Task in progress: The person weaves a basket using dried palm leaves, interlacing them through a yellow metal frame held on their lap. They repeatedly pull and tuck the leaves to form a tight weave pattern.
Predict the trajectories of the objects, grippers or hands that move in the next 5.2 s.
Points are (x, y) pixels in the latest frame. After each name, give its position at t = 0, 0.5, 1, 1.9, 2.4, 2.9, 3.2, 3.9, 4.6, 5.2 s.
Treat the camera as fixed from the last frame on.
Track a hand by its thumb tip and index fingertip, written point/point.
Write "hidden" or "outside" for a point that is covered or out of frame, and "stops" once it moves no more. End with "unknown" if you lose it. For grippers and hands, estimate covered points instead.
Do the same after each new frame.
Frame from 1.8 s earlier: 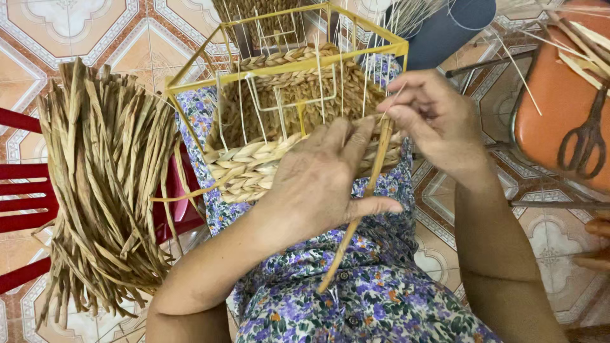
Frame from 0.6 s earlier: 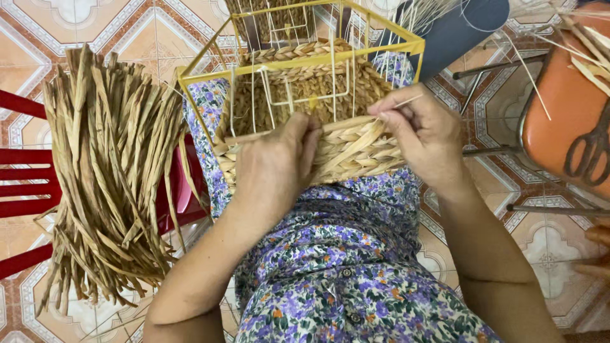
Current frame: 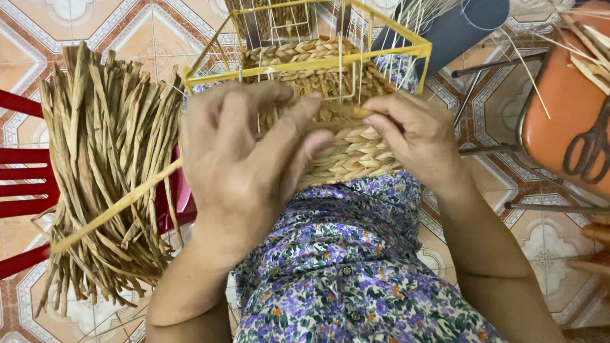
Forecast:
short dried leaf strip: (322, 150) (327, 140) (333, 129) (368, 65) (329, 147) (279, 150) (286, 155) (306, 167) (298, 164) (298, 164)
long thin dried leaf strip: (143, 189) (209, 57) (322, 147) hidden hidden (225, 120) (281, 156) (284, 179) (349, 95) (196, 164)
left hand: (322, 144)/(302, 113) (372, 139)/(361, 136) (320, 165)/(306, 126) (353, 133)/(346, 130) (319, 181)/(305, 119) (284, 137)/(289, 137) (324, 160)/(313, 158) (313, 117)/(312, 107) (274, 116)/(272, 144) (197, 150)/(197, 168)
right hand: (362, 118)/(361, 107) (376, 108)/(373, 102) (367, 108)/(367, 101) (358, 112)/(356, 102) (346, 110)/(343, 101) (332, 121)/(330, 105) (338, 117)/(341, 107) (343, 132)/(330, 116) (442, 110)/(444, 105) (412, 101)/(404, 94)

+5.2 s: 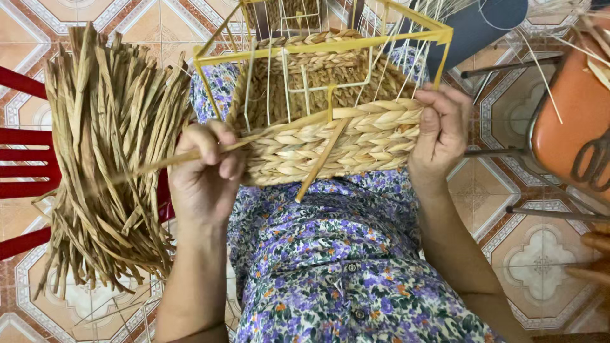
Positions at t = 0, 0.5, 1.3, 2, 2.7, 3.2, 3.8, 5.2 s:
woven basket on yellow metal frame: (326, 95) (333, 94) (305, 100) (267, 112) (298, 95) (296, 106) (299, 93) (321, 94)
short dried leaf strip: (321, 160) (321, 160) (309, 107) hidden hidden hidden hidden hidden
long thin dried leaf strip: (205, 154) (218, 151) (200, 196) (293, 171) (293, 171) (293, 171) hidden hidden
left hand: (207, 141)/(206, 158) (333, 249)/(294, 169) (309, 124)/(299, 127) (218, 137)/(220, 124) (59, 106)/(58, 104) (31, 97)/(42, 107) (277, 216)/(273, 169) (309, 168)/(288, 113)
right hand: (427, 104)/(419, 95) (382, 110)/(379, 103) (330, 118)/(328, 111) (327, 117)/(331, 97) (392, 113)/(396, 111) (397, 117)/(396, 107) (327, 191)/(327, 178) (312, 95)/(319, 95)

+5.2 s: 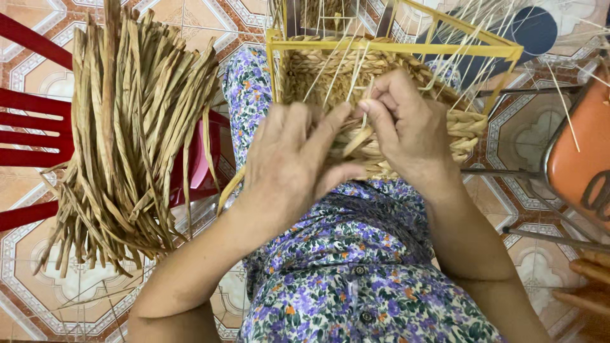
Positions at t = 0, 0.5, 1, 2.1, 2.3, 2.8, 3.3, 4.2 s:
woven basket on yellow metal frame: (381, 95) (378, 96) (375, 99) (342, 99) (342, 93) (371, 88) (371, 88) (381, 96)
wide yellow dried leaf strip: (232, 186) (232, 225) (251, 218) (273, 212) stops
long tan dried leaf strip: hidden hidden hidden hidden (105, 111) (196, 124) (180, 192) (210, 152)
left hand: (356, 168)/(348, 111) (298, 123)/(294, 106) (341, 112)/(333, 109) (118, 142)/(111, 147) (139, 134)/(127, 139) (130, 156)/(138, 152) (309, 185)/(312, 149) (339, 129)/(340, 109)
right hand: (364, 95)/(371, 96) (345, 129)/(346, 111) (359, 110)/(359, 108) (411, 113)/(411, 109) (403, 113)/(404, 112) (379, 153)/(383, 102) (336, 174)/(333, 155) (365, 141)/(376, 136)

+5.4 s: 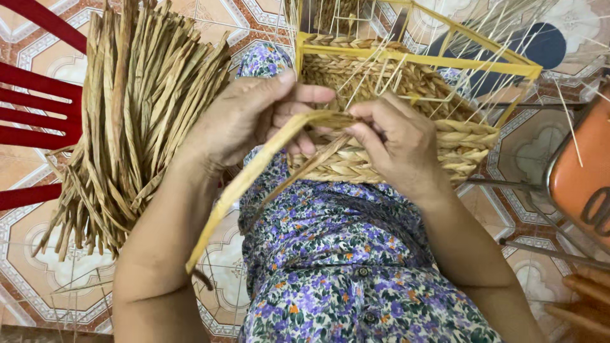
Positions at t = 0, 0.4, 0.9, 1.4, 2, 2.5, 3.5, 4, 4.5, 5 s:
wide yellow dried leaf strip: (257, 164) (335, 194) (176, 156) (215, 157) (260, 159) (278, 220) (283, 132) (178, 189) (275, 156) (275, 156)
long tan dried leaf strip: (305, 169) (301, 174) (299, 179) (275, 188) (243, 199) (219, 135) (258, 119) (195, 112) (224, 144) (305, 53)
left hand: (304, 82)/(336, 99) (345, 122)/(338, 119) (289, 129)/(275, 115) (312, 150)/(298, 139) (294, 105)/(316, 111) (316, 147)/(328, 109) (276, 128)/(278, 125) (298, 150)/(285, 131) (287, 96)/(299, 75) (240, 89)/(243, 83)
right hand: (346, 123)/(350, 114) (369, 102)/(368, 95) (340, 114)/(341, 107) (352, 122)/(355, 111) (337, 117)/(341, 106) (326, 104)/(325, 99) (300, 140)/(302, 116) (309, 103)/(319, 93) (317, 124)/(304, 94) (355, 125)/(346, 111)

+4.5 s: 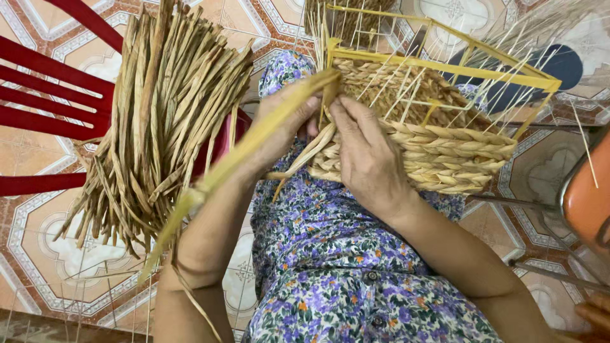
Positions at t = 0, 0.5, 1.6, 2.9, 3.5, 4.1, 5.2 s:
woven basket on yellow metal frame: (424, 112) (415, 112) (420, 111) (458, 120) (389, 113) (379, 100) (377, 96)
wide yellow dried leaf strip: (305, 157) (305, 157) (314, 138) (385, 112) (393, 166) (480, 134) (416, 103)
long tan dried leaf strip: (253, 143) (335, 63) (267, 99) (438, 143) (414, 219) (413, 192) (417, 203)
left hand: (314, 102)/(327, 83) (270, 93)/(273, 88) (298, 148)/(299, 168) (273, 55)/(272, 40) (283, 109)/(274, 86) (446, 147)/(458, 120) (508, 146)/(503, 141)
right hand: (342, 130)/(334, 101) (379, 133)/(371, 119) (355, 129)/(356, 117) (586, 110)/outside (505, 141)/(507, 125) (493, 137)/(497, 126) (481, 126)/(479, 122)

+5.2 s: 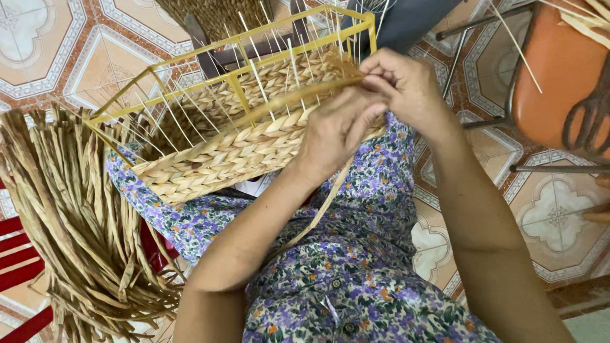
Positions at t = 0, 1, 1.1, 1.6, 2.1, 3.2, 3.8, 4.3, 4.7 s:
long tan dried leaf strip: (329, 200) (270, 117) (263, 122) (234, 111) (221, 148) hidden (316, 147) (322, 151) (322, 151)
left hand: (382, 99)/(378, 93) (299, 63)/(323, 79) (325, 80)/(338, 77) (323, 101)/(324, 85) (331, 106)/(327, 93) (332, 105)/(328, 80) (312, 110)/(304, 103) (209, 164)/(205, 157) (81, 207)/(85, 202)
right hand: (369, 75)/(365, 73) (343, 76)/(346, 74) (349, 75)/(352, 72) (352, 84)/(348, 81) (355, 70)/(353, 63) (330, 82)/(327, 81) (326, 76)/(331, 77) (393, 55)/(386, 52) (493, 61)/(492, 50)

